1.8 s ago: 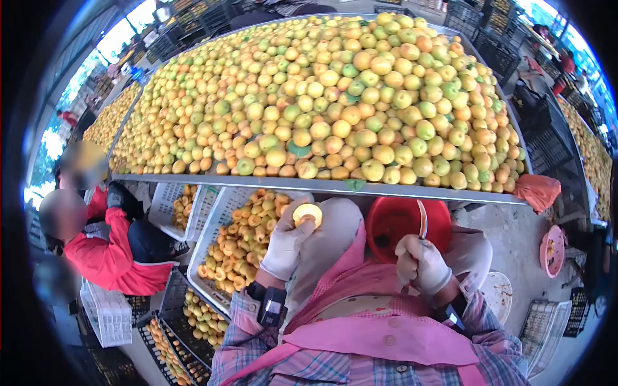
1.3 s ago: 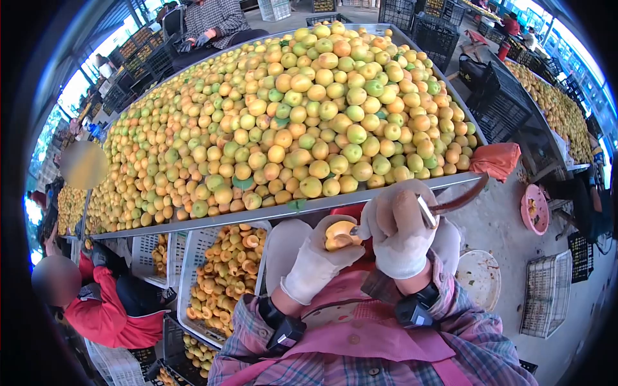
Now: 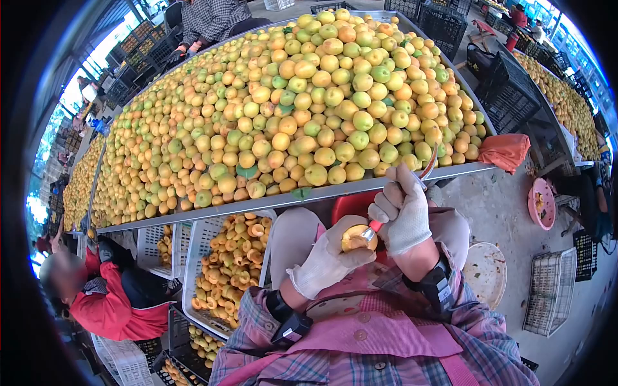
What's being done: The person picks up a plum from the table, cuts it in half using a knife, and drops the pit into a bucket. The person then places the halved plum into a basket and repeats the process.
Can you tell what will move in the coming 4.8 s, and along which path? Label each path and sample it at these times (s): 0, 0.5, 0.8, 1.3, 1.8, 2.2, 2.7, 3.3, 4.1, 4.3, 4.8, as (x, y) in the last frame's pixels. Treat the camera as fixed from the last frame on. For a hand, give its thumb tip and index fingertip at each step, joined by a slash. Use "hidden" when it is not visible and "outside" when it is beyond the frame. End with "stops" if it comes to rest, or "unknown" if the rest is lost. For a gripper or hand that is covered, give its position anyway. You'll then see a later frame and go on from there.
red-handled curved pitting knife: (398, 198) (390, 205) (375, 212) (366, 213) (397, 213) (394, 219) (393, 217) (410, 203) (337, 110) stops
orange plum half: (358, 239) (354, 225) (353, 227) (307, 236) hidden hidden hidden hidden hidden hidden hidden
yellow-orange plum: hidden hidden hidden hidden hidden (225, 182) (250, 177) (279, 182) (271, 177) (268, 178) (230, 174)
left hand: (375, 255)/(369, 231) (367, 221)/(364, 220) (369, 236)/(356, 217) (312, 239)/(306, 223) (239, 245)/(233, 238) (234, 187)/(214, 180) (234, 174)/(248, 167) (283, 188)/(272, 171) (280, 187)/(258, 169) (278, 186)/(256, 171) (245, 187)/(219, 175)
right hand: (407, 166)/(392, 175) (369, 207)/(366, 213) (356, 219)/(359, 214) (354, 223)/(350, 219) (385, 211)/(380, 211) (388, 219)/(379, 220) (386, 219)/(376, 221) (399, 204)/(393, 203) (343, 109)/(343, 94) (345, 109)/(346, 93) (333, 115)/(341, 78)

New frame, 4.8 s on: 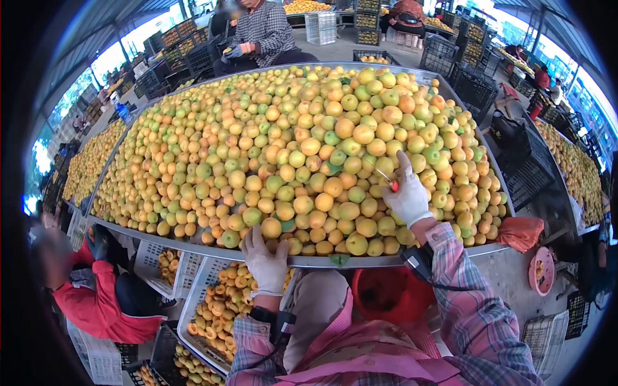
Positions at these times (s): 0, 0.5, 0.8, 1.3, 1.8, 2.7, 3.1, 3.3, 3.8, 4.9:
red-handled curved pitting knife: (394, 185) (412, 270) (415, 288) (421, 302) (423, 308) (431, 308) (430, 307) (434, 306) (431, 304) (417, 319)
yellow-orange plum: (271, 228) (385, 262) (390, 283) (399, 289) (410, 299) (419, 293) (421, 292) (423, 290) (420, 288) (405, 307)
left hand: (285, 244)/(259, 226) (378, 267)/(381, 249) (386, 288)/(392, 272) (394, 300)/(410, 280) (409, 303)/(416, 293) (423, 305)/(416, 282) (426, 300)/(419, 278) (435, 304)/(419, 276) (432, 301)/(414, 270) (420, 319)/(401, 296)
right hand: (386, 192)/(402, 156) (391, 284)/(404, 224) (396, 297)/(405, 250) (418, 309)/(417, 280) (416, 316)/(433, 280) (417, 311)/(441, 277) (417, 308)/(441, 275) (419, 308)/(441, 275) (417, 305)/(440, 274) (400, 332)/(400, 290)

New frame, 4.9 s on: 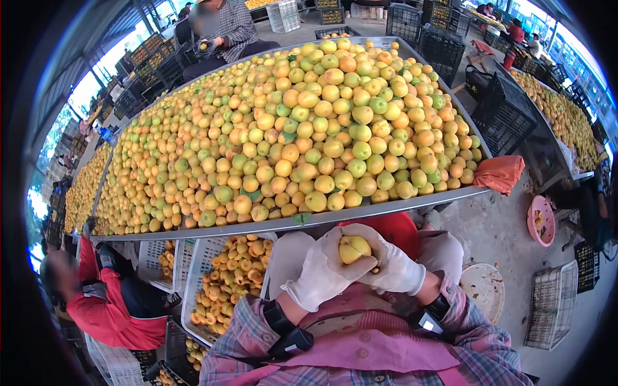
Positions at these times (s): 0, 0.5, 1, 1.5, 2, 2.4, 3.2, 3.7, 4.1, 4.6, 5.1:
red-handled curved pitting knife: (371, 262) (371, 275) (367, 277) (363, 264) (347, 265) (368, 260) (414, 228) (385, 256) (414, 218) (399, 229) (425, 225)
yellow-orange plum: (354, 250) (355, 265) (354, 267) (326, 253) (250, 264) (266, 257) (359, 248) (362, 254) (365, 258) (372, 262) (367, 245)
yellow plum half: hidden hidden hidden (355, 251) (258, 260) hidden hidden hidden hidden hidden hidden
left hand: (373, 262)/(348, 239) (369, 278)/(353, 250) (363, 282)/(351, 256) (340, 262)/(337, 243) (258, 270)/(251, 257) (270, 263)/(268, 245) (382, 260)/(371, 242) (377, 265)/(368, 244) (383, 269)/(371, 252) (383, 280)/(384, 260) (377, 254)/(377, 236)
right hand: (355, 278)/(346, 231) (358, 289)/(344, 246) (357, 292)/(344, 254) (351, 276)/(344, 238) (334, 264)/(330, 235) (354, 264)/(349, 277) (377, 228)/(373, 225) (356, 246)/(353, 241) (393, 205)/(381, 212) (411, 197)/(401, 205) (444, 195)/(440, 200)

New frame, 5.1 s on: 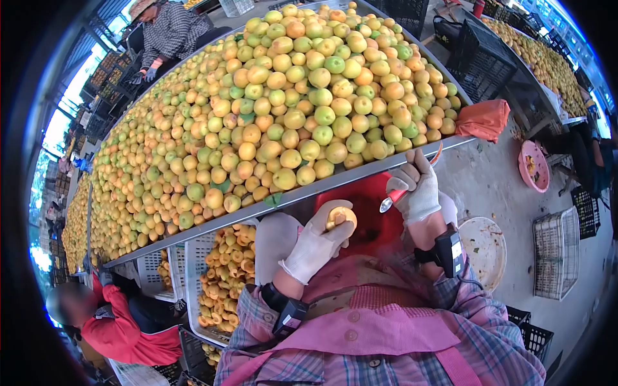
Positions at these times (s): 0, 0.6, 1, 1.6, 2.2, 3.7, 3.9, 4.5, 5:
red-handled curved pitting knife: (406, 186) (412, 198) (413, 155) (406, 113) (360, 186) (336, 211) (334, 210) (333, 213) (333, 216)
yellow-orange plum: (341, 219) (340, 229) (244, 233) hidden hidden hidden hidden hidden hidden
yellow-green plum: hidden hidden hidden hidden (332, 197) (312, 196) (309, 198) (304, 201) (311, 205)
left hand: (353, 228)/(351, 207) (344, 214)/(343, 217) (249, 233)/(243, 226) (259, 222)/(256, 218) (313, 201)/(321, 180) (308, 207)/(311, 185) (311, 210)/(316, 191) (314, 210)/(305, 190) (316, 216)/(313, 195)
right hand: (422, 149)/(417, 156) (432, 163)/(424, 168) (399, 145)/(399, 143) (395, 117)/(408, 107) (340, 185)/(334, 195) (329, 221)/(333, 178) (329, 222)/(332, 175) (331, 224)/(330, 179) (329, 228)/(329, 180)

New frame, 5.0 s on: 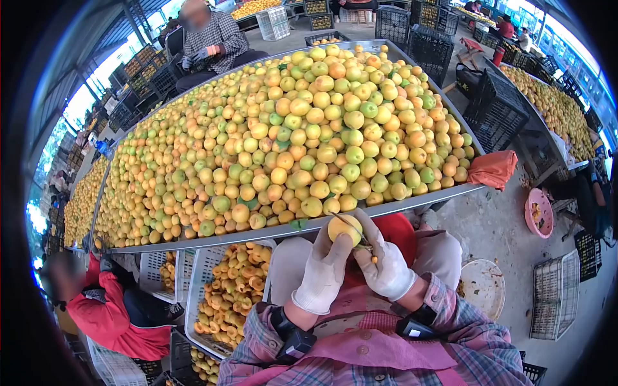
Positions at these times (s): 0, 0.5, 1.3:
left hand: (349, 239)/(346, 222) (346, 235)/(351, 223) (367, 247)/(353, 224)

